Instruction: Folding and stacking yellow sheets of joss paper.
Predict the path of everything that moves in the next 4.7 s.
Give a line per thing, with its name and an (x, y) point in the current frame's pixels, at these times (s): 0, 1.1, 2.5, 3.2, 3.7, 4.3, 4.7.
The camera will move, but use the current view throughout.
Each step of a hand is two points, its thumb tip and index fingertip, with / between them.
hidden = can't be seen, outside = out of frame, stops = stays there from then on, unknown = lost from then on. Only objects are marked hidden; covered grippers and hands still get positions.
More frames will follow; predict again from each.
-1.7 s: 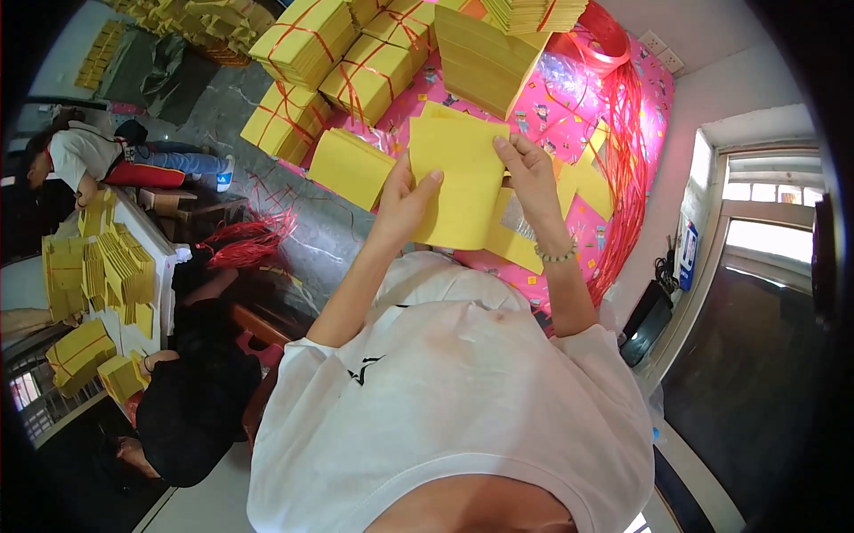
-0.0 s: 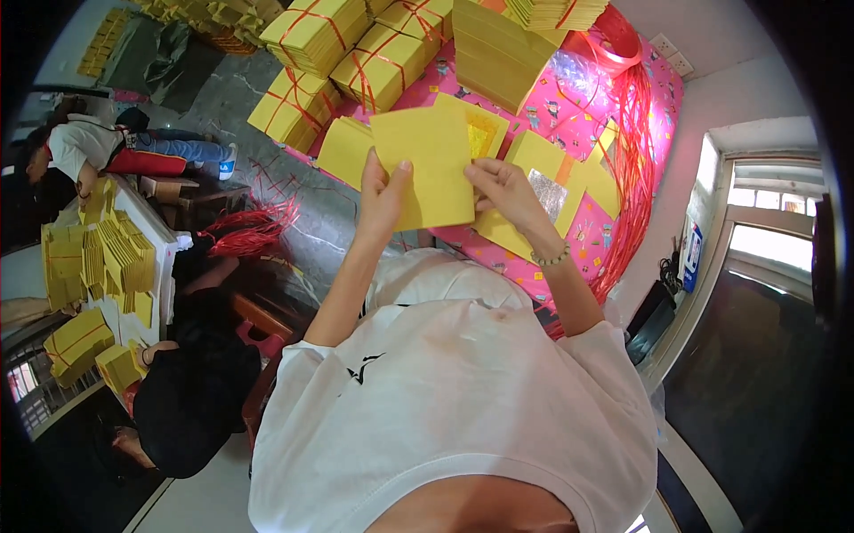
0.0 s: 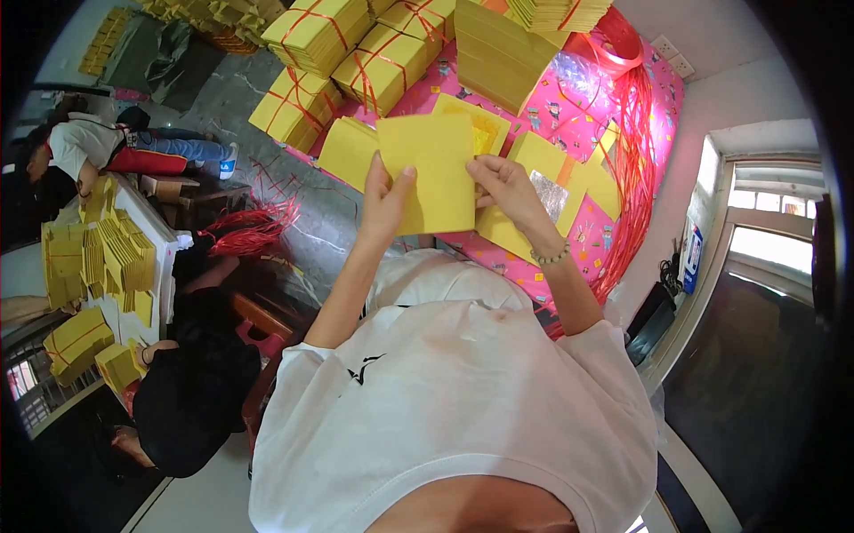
yellow joss paper with gold foil: (428, 173) (340, 138) (355, 143) (357, 152) stops
yellow joss paper with gold foil: (480, 132) (480, 132) (480, 132) (454, 150) (458, 152) (459, 148) (463, 143)
left hand: (412, 166)/(407, 144) (352, 163)/(350, 160) (359, 167)/(349, 168) (348, 165)/(326, 172) (403, 191)/(400, 187) (416, 198)/(399, 173) (436, 182)/(451, 171)
right hand: (466, 168)/(461, 173) (378, 148)/(389, 139) (425, 176)/(437, 160) (455, 208)/(461, 202) (457, 199)/(461, 199) (459, 194)/(463, 195) (462, 184)/(469, 180)

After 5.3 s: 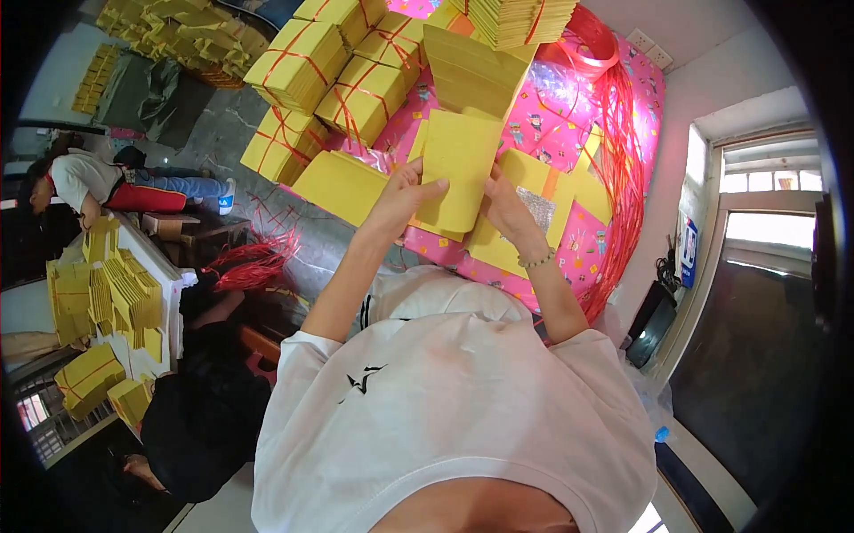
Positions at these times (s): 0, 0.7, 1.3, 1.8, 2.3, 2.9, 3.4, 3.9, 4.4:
yellow joss paper with gold foil: (456, 171) (456, 180) (455, 175) (461, 183) (458, 183) (453, 182) (452, 210) (440, 214) (420, 215)
left hand: (448, 182)/(455, 163) (444, 191)/(418, 155) (442, 172)/(438, 144) (448, 187)/(437, 157) (446, 179)/(438, 149) (441, 174)/(437, 153) (439, 207)/(432, 182) (425, 210)/(419, 180) (407, 212)/(399, 187)
right hand: (482, 173)/(477, 158) (469, 178)/(465, 164) (462, 164)/(460, 151) (467, 187)/(475, 156) (470, 175)/(471, 153) (470, 159)/(458, 160) (484, 167)/(471, 162) (465, 206)/(454, 204) (451, 218)/(442, 215)

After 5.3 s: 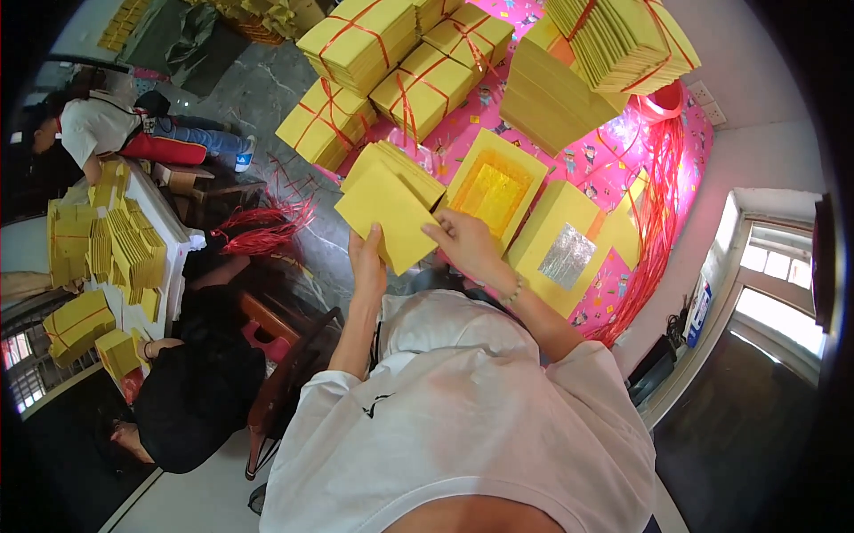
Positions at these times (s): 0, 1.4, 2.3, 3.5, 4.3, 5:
yellow joss paper with gold foil: (388, 216) (394, 184) (393, 187) (401, 192) stops
left hand: (376, 224)/(370, 208) (391, 195)/(385, 192) (385, 200)/(353, 200) (513, 286)/(523, 273) (524, 277)/(519, 271) (526, 272)/(521, 266)
right hand: (427, 229)/(436, 225) (403, 188)/(402, 154) (478, 209)/(479, 180) (547, 305)/(555, 297) (555, 290)/(557, 288) (558, 281)/(560, 282)

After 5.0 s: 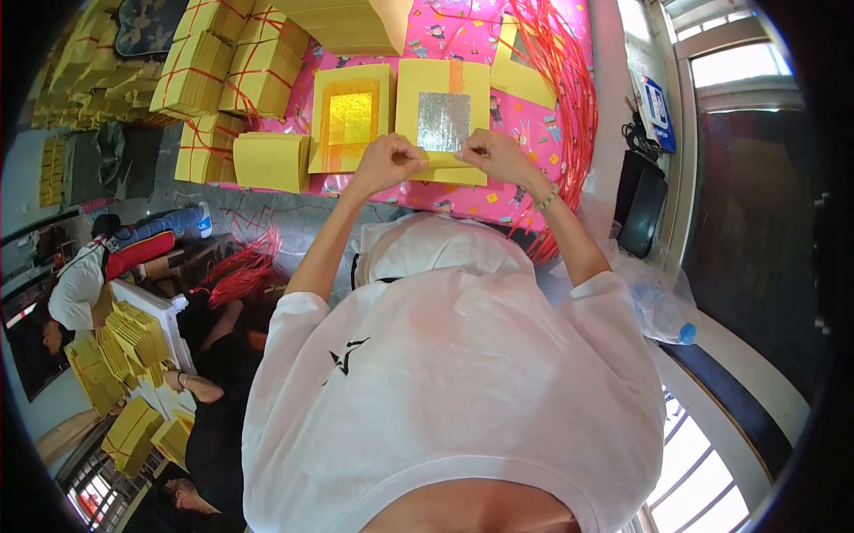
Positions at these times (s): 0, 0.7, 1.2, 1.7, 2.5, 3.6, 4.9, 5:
yellow joss paper with silver foil: (444, 116) (443, 114) (445, 90) (456, 95) (464, 105) (471, 101) (451, 114) (452, 116)
left hand: (422, 164)/(416, 162) (408, 135)/(406, 137) (420, 117)/(420, 94) (437, 111)/(428, 87) (458, 92)/(446, 72) (462, 88)/(452, 63) (444, 96)/(442, 85) (444, 97)/(442, 86)
right hand: (460, 154)/(469, 156) (481, 132)/(485, 113) (472, 106)/(501, 73) (454, 138)/(456, 99) (483, 89)/(477, 80) (489, 93)/(489, 72) (481, 103)/(471, 118) (479, 107)/(471, 121)

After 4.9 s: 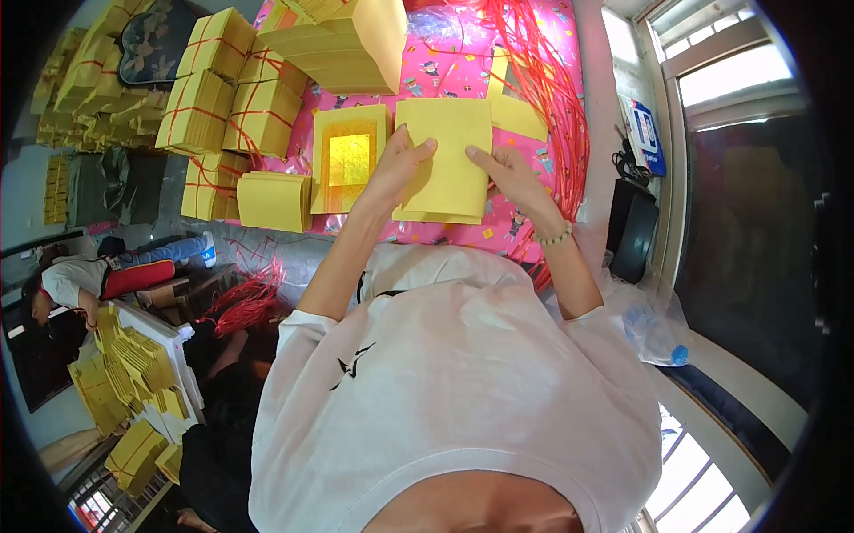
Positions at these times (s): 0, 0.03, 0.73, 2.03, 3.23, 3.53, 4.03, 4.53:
yellow joss paper with silver foil: (446, 157) (446, 159) (453, 169) (549, 176) (523, 194) stops
yellow joss paper with silver foil: (438, 217) (438, 217) (438, 217) (438, 217) (439, 163) stops
left hand: (438, 140)/(436, 128) (438, 141)/(436, 129) (435, 143)/(432, 126) (447, 163)/(439, 141) (427, 221)/(428, 206) (431, 214)/(428, 210) stops
right hand: (473, 146)/(465, 159) (472, 150)/(465, 163) (476, 190)/(462, 202) (574, 188)/(566, 186) (469, 224)/(470, 210) (470, 215)/(473, 210) (470, 210)/(472, 206) (468, 207)/(471, 205)

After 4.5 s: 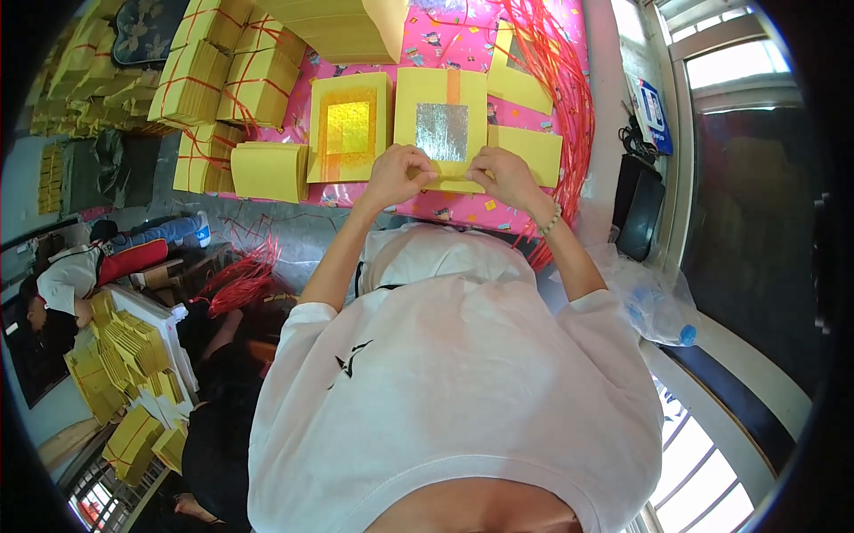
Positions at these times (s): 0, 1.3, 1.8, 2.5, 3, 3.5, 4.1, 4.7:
yellow joss paper with silver foil: (442, 127) (441, 125) (441, 126) (439, 129) (433, 106) (452, 123) stops
left hand: (433, 177)/(426, 175) (419, 149)/(409, 146) (420, 149)/(410, 144) (430, 156)/(426, 145) (414, 138)/(412, 122) (434, 134)/(418, 110) (428, 113)/(424, 109) (440, 101)/(443, 96)
right hand: (471, 176)/(474, 174) (475, 197)/(478, 168) (473, 182)/(479, 171) (447, 142)/(448, 135) (469, 129)/(478, 107) (450, 154)/(450, 124) (468, 135)/(462, 123) (478, 117)/(470, 108)

